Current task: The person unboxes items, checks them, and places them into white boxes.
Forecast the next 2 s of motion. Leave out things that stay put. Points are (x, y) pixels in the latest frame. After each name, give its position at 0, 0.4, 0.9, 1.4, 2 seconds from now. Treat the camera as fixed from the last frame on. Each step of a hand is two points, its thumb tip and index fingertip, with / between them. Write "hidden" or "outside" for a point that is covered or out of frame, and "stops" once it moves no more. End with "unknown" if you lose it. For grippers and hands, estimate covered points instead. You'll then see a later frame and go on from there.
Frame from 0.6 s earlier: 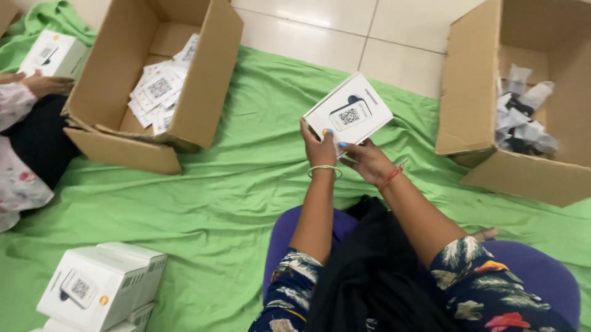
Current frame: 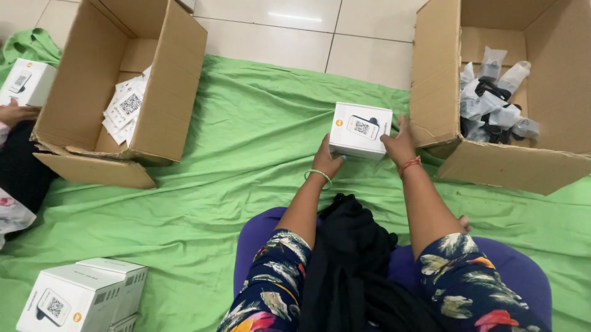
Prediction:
white product box with QR code picture: (360, 130) (346, 123) (361, 130) (369, 125) (367, 124)
left hand: (343, 155)/(327, 130) (341, 151)/(314, 127) (342, 156)/(331, 126) (359, 161)/(357, 130) (351, 163)/(353, 130)
right hand: (384, 134)/(394, 120) (375, 144)/(380, 131) (379, 162)/(381, 145) (376, 157)/(371, 157) (377, 158)/(379, 157)

